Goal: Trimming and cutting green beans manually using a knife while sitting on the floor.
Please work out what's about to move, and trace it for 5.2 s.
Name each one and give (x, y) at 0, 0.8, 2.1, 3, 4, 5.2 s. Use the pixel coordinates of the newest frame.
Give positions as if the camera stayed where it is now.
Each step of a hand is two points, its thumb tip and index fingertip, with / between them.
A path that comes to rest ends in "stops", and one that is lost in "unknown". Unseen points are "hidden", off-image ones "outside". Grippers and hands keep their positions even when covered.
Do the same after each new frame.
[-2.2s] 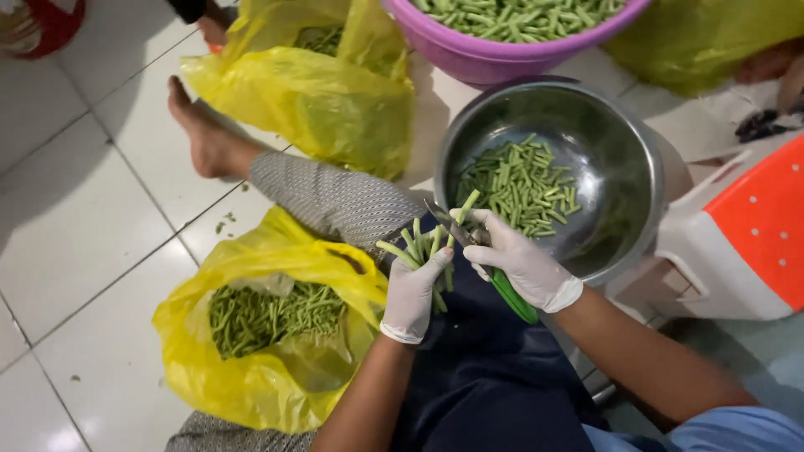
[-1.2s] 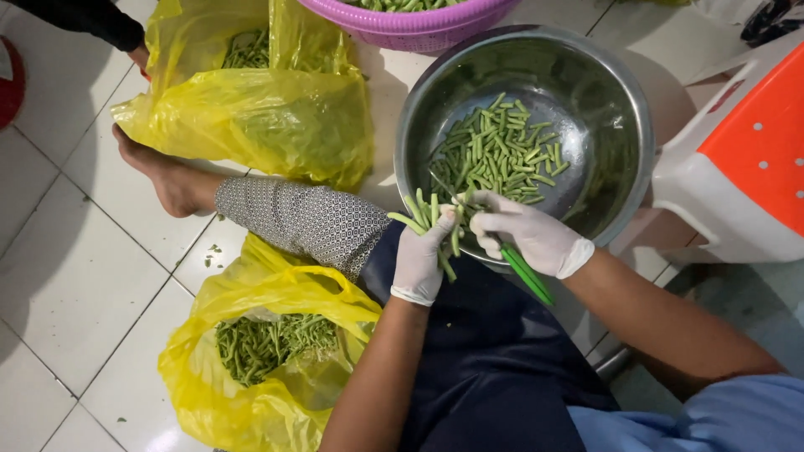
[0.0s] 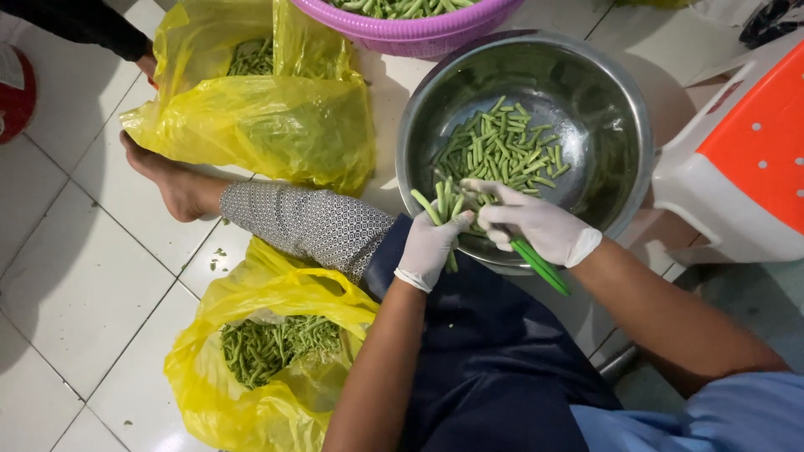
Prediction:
bunch of trimmed green beans: (445, 213) (435, 228) (429, 226) (437, 223) (438, 212) (424, 215)
left hand: (477, 208)/(470, 204) (464, 223)/(460, 219) (453, 218)/(458, 214) (468, 219)/(464, 212) (477, 219)/(472, 212) (461, 217)/(460, 209)
right hand: (479, 217)/(463, 190) (481, 215)/(475, 186) (487, 208)/(466, 188) (486, 205)/(471, 184) (483, 211)/(480, 201) (475, 222)/(467, 194)

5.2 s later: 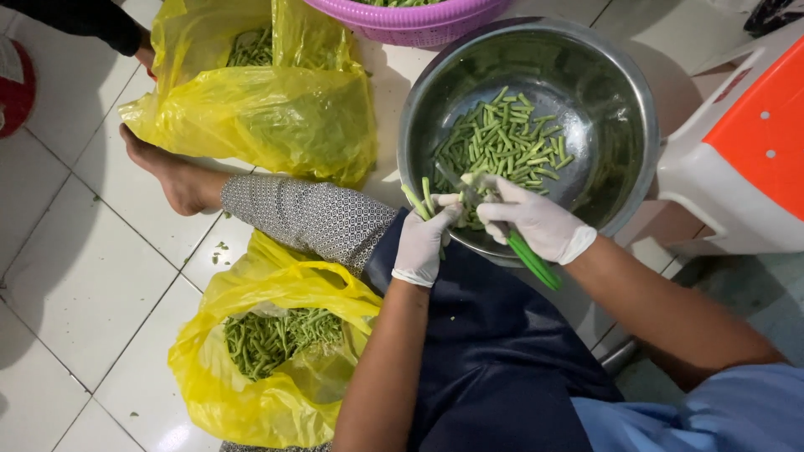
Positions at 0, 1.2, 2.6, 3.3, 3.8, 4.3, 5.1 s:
green-handled knife: (505, 231) (520, 217) (515, 224) (516, 222) (505, 221) stops
bunch of trimmed green beans: (425, 206) (439, 217) (455, 209) (464, 203) (467, 212) (472, 210) (474, 206)
left hand: (462, 207)/(461, 200) (456, 231)/(459, 223) (475, 215)/(473, 210) (447, 230)/(446, 222) (456, 229)/(453, 228) (460, 233)/(457, 229) (466, 221)/(463, 217)
right hand: (475, 212)/(468, 184) (495, 185)/(479, 165) (488, 191)/(482, 183) (492, 193)/(474, 171) (482, 206)/(474, 180) (484, 192)/(483, 187) (485, 188)/(482, 183)

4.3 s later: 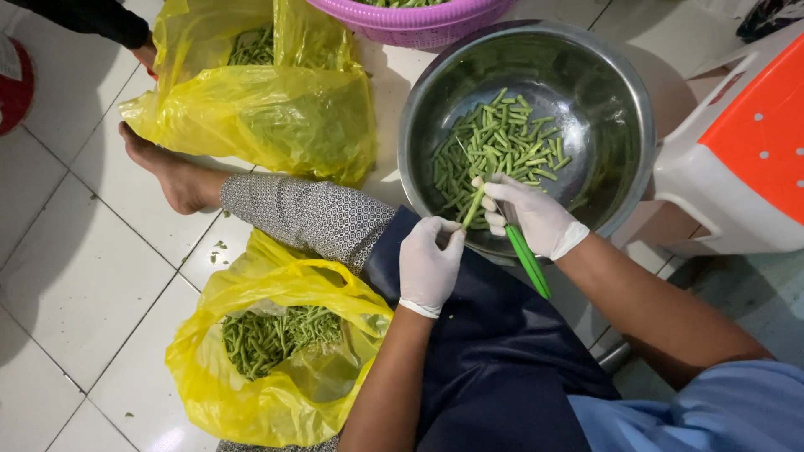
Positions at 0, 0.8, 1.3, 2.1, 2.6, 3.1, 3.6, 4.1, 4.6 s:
green-handled knife: (506, 223) (507, 223) (508, 199) outside (330, 451) outside outside (308, 372) (304, 401)
left hand: (460, 231)/(458, 227) (466, 219)/(463, 215) (375, 276)/(370, 247) outside outside outside outside outside outside
right hand: (484, 190)/(483, 185) (485, 186)/(482, 182) (501, 160)/(468, 163) outside outside/(290, 434) outside (236, 449)/outside (273, 367)/(284, 370) (264, 397)/(254, 396)

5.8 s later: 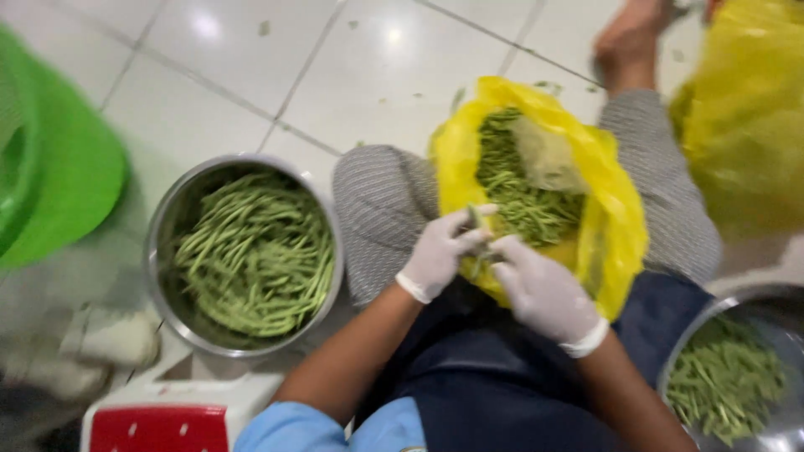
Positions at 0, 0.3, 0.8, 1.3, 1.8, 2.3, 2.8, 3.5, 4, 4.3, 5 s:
green-handled knife: (500, 266) (556, 221) (543, 237) (537, 239) (534, 249) (545, 264) (541, 265) (572, 261) (551, 257) (507, 248) (512, 252)
small handful of whole green beans: (475, 226) (420, 259) (365, 242) (307, 224) (486, 218) (505, 236) (498, 232) (230, 226) (253, 214) (366, 210) (366, 170)
left hand: (496, 232)/(496, 225) (410, 272)/(433, 255) (250, 268)/(236, 269) (326, 235)/(324, 223) (497, 229)/(494, 218) (514, 238)/(520, 222) (513, 228)/(515, 232) (234, 233)/(231, 230) (272, 212)/(273, 207) (380, 189)/(375, 183) (391, 176)/(376, 166)
right hand: (495, 266)/(486, 253) (560, 210)/(548, 216) (538, 221)/(533, 218) (533, 225)/(520, 222) (527, 228)/(508, 220) (558, 220)/(523, 224) (547, 222)/(520, 229) (575, 213)/(553, 199) (557, 213)/(524, 204) (504, 230)/(466, 211) (512, 228)/(473, 214)

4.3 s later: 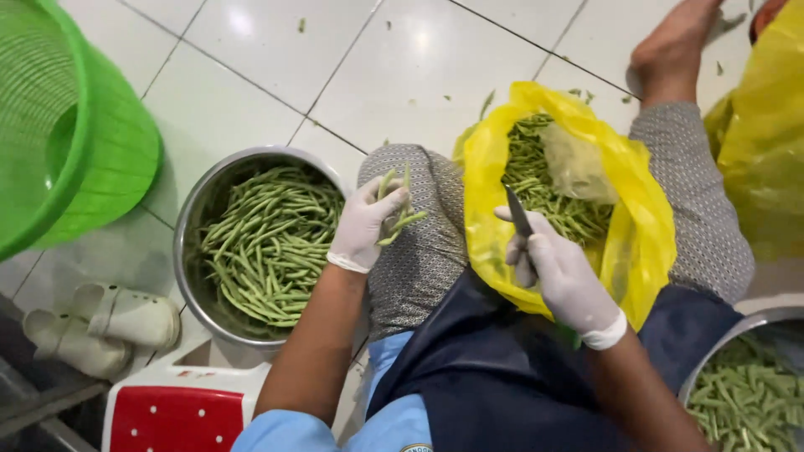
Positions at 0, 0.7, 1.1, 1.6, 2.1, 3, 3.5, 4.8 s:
green-handled knife: (538, 255) (543, 259) (540, 254) (554, 248) (576, 263) (578, 281) stops
small handful of whole green beans: (396, 210) (400, 170) (450, 202) (510, 219) (526, 220) (524, 201) (537, 214) (518, 240)
left hand: (411, 190)/(405, 183) (424, 177)/(410, 167) (471, 214)/(466, 211) (527, 236)/(519, 229) (545, 226)/(553, 200) (527, 202)/(531, 193) (538, 216)/(545, 206) (536, 256)/(533, 242)
right hand: (536, 236)/(498, 215) (545, 234)/(505, 219) (540, 242)/(512, 194) (551, 236)/(538, 218) (586, 218)/(551, 221) (587, 215)/(538, 251) (593, 226)/(550, 244) (535, 257)/(544, 238)

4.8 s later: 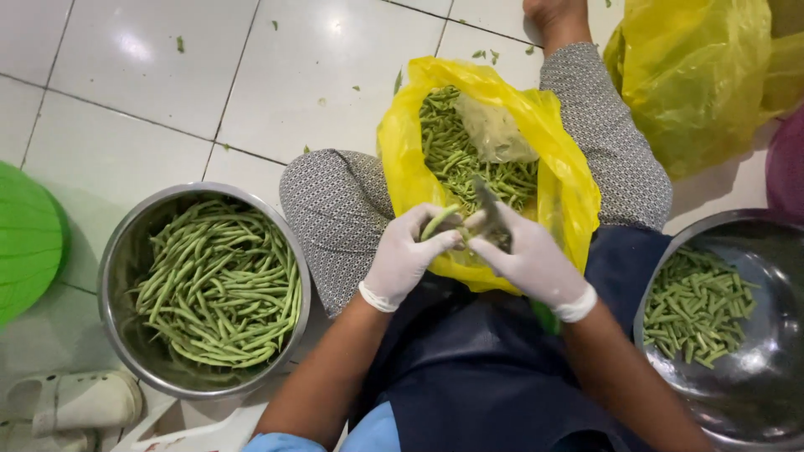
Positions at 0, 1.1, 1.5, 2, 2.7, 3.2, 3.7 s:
green-handled knife: (511, 250) (709, 272) (702, 277) (503, 220) (515, 228) (521, 236) (506, 249)
small handful of whole green beans: (442, 223) (350, 212) (364, 210) (415, 208) (452, 216) (447, 198) (430, 183)
left hand: (463, 236)/(458, 222) (393, 216)/(398, 208) (354, 217)/(356, 218) (423, 223)/(412, 207) (448, 218)/(443, 216) (457, 201)/(455, 186) (451, 189)/(442, 180)
right hand: (460, 238)/(466, 216) (688, 266)/(685, 272) (687, 251)/(668, 248) (500, 220)/(475, 159) (514, 193)/(489, 202) (513, 188)/(493, 196) (501, 196)/(475, 185)

